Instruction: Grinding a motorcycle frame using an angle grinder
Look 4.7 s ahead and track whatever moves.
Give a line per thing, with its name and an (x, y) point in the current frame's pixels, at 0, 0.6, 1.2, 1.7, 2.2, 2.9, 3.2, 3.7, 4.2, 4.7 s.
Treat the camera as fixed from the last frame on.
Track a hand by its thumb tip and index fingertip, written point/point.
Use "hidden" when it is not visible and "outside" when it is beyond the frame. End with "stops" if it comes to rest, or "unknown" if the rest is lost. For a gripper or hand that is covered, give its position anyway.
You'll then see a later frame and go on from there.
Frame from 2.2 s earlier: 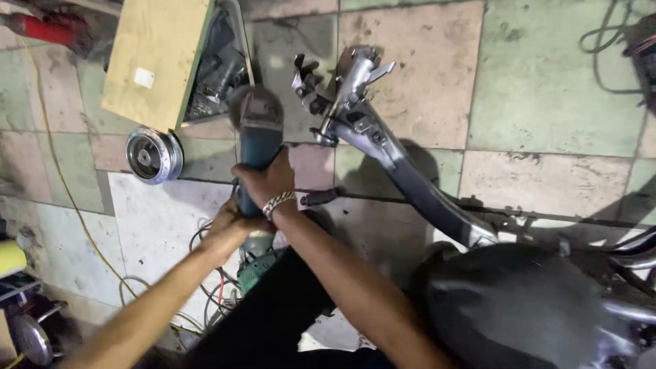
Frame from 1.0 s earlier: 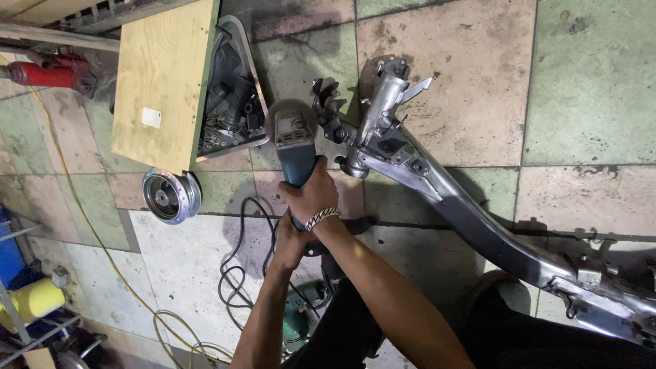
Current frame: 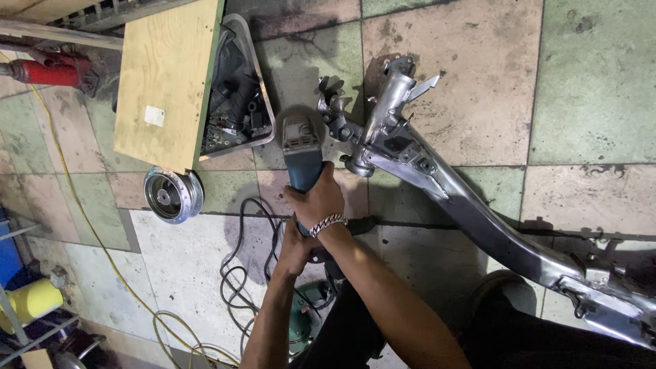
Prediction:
teal angle grinder: (304, 167) (322, 167) (326, 166) (327, 164) (325, 170) (325, 177) (329, 179) (338, 182) (337, 181) (320, 176)
left hand: (333, 240)/(326, 214) (344, 234)/(304, 202) (342, 232)/(305, 198) (343, 230)/(306, 197) (338, 238)/(318, 212) (336, 249)/(325, 224) (356, 255)/(341, 228) (378, 256)/(360, 233) (380, 251)/(357, 230) (337, 249)/(327, 220)
right hand: (286, 189)/(316, 170) (302, 186)/(323, 168) (302, 185)/(326, 166) (303, 183)/(326, 166) (298, 189)/(321, 172) (306, 196)/(330, 177) (312, 202)/(335, 183) (327, 206)/(351, 187) (328, 207)/(350, 186) (306, 195)/(326, 180)

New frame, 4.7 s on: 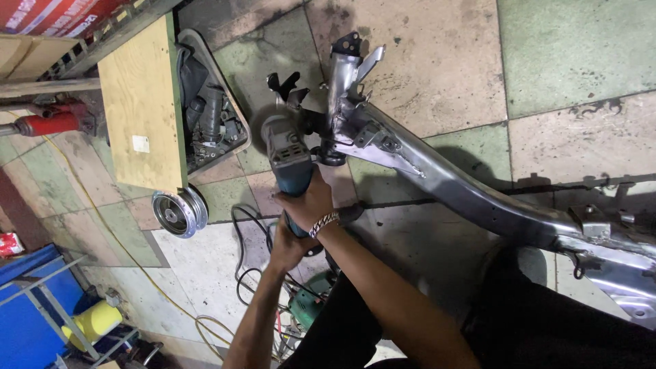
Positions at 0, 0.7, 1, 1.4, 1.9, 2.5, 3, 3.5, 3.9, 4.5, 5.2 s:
teal angle grinder: (292, 174) (290, 155) (285, 164) (283, 168) (297, 170) (287, 184) (284, 167) (291, 185) (289, 191) (292, 186) (288, 179)
left hand: (323, 242)/(309, 215) (288, 211)/(269, 170) (282, 214)/(269, 183) (284, 212)/(269, 180) (312, 246)/(294, 219) (283, 260)/(279, 221) (279, 242)/(275, 208) (291, 255)/(283, 223) (303, 267)/(295, 237) (291, 253)/(283, 222) (286, 251)/(282, 218)
right hand: (277, 196)/(299, 176) (255, 168)/(284, 154) (256, 180)/(283, 162) (259, 182)/(284, 163) (273, 191)/(303, 172) (263, 198)/(293, 189) (252, 180)/(290, 171) (267, 198)/(296, 186) (267, 201)/(298, 188) (267, 196)/(299, 182) (260, 189)/(293, 181)

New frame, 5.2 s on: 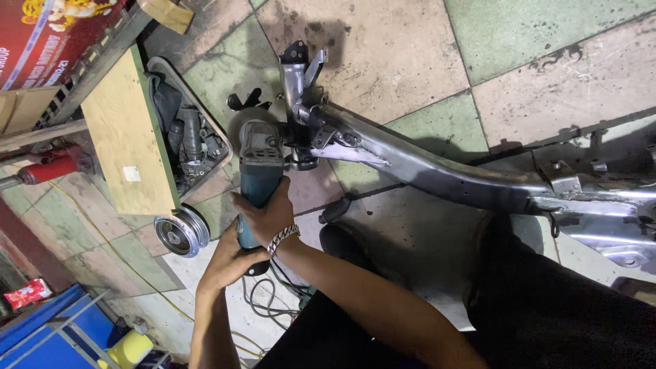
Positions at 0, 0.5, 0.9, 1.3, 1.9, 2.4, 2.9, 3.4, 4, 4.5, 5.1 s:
teal angle grinder: (259, 182) (262, 189) (247, 205) (263, 203) (269, 192) (274, 199) (268, 198) (257, 194) (263, 180) (276, 161) (316, 167)
left hand: (270, 253)/(262, 221) (269, 260)/(260, 228) (282, 268)/(266, 240) (298, 267)/(280, 237) (318, 261)/(302, 235) (320, 261)/(315, 240) (311, 267)/(308, 242) (303, 262)/(295, 229) (303, 263)/(287, 228) (300, 244)/(287, 211) (371, 264)/(342, 216)
right hand: (229, 196)/(266, 184) (224, 200)/(261, 187) (228, 231)/(256, 202) (244, 227)/(274, 194) (252, 216)/(285, 191) (255, 212)/(288, 191) (250, 216)/(285, 188) (243, 215)/(274, 186) (237, 210)/(276, 174) (247, 180)/(288, 155) (294, 205)/(313, 160)

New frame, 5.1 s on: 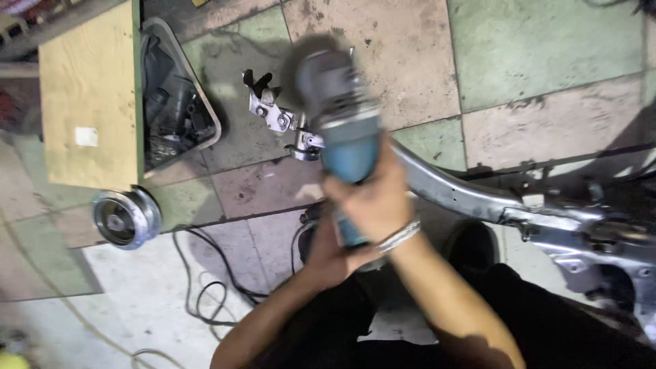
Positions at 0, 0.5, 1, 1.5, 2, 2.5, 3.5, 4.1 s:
teal angle grinder: (346, 149) (409, 140) (385, 129) (387, 127) (386, 131) (388, 135) (384, 138) (396, 142)
left hand: (378, 251)/(355, 203) (445, 239)/(435, 218) (429, 221)/(418, 212) (426, 218)/(419, 205) (427, 224)/(421, 206) (429, 231)/(422, 203) (428, 239)/(423, 208) (432, 240)/(426, 217)
right hand: (325, 179)/(352, 138) (386, 169)/(423, 139) (364, 155)/(402, 127) (365, 152)/(402, 126) (364, 155)/(400, 127) (362, 161)/(400, 132) (357, 167)/(402, 128) (370, 170)/(410, 142)

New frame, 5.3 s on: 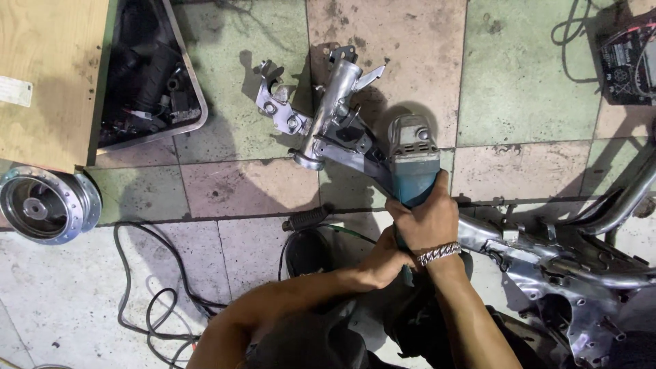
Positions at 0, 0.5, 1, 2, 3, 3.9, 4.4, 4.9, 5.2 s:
teal angle grinder: (414, 181) (418, 199) (440, 215) (423, 224) (426, 224) (348, 222) (412, 257) (441, 271) (445, 264)
left hand: (421, 265)/(423, 244) (419, 284)/(422, 262) (466, 310)/(479, 276) (464, 317)/(461, 293) (466, 323)/(469, 287) (403, 306)/(403, 273) (412, 351)/(423, 324) (402, 337)/(407, 327) (402, 319)/(404, 311)
right hand: (392, 204)/(430, 181) (391, 220)/(430, 199) (418, 229)/(454, 207) (407, 241)/(433, 219) (410, 245)/(436, 220) (331, 250)/(365, 207) (388, 272)/(424, 252) (419, 272)/(443, 268) (425, 262)/(446, 260)

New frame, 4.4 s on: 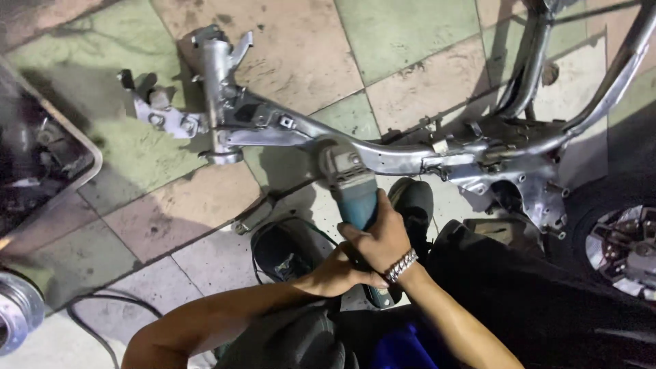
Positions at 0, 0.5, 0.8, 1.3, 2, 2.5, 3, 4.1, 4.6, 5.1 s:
teal angle grinder: (357, 205) (391, 206) (392, 198) (388, 202) (395, 191) (386, 190) (377, 190) (422, 214) (513, 266) (622, 328)
left hand: (388, 287)/(391, 259) (379, 280)/(382, 269) (372, 264)/(372, 256) (344, 271)/(352, 251) (363, 258)/(365, 226) (350, 254)/(348, 221) (338, 248)/(333, 213) outside unknown
right hand: (338, 227)/(368, 196) (371, 216)/(392, 203) (372, 204)/(392, 195) (389, 199)/(409, 195) (403, 196)/(412, 195) (404, 200)/(408, 195) (398, 198)/(402, 195) (416, 258)/(423, 206) unknown

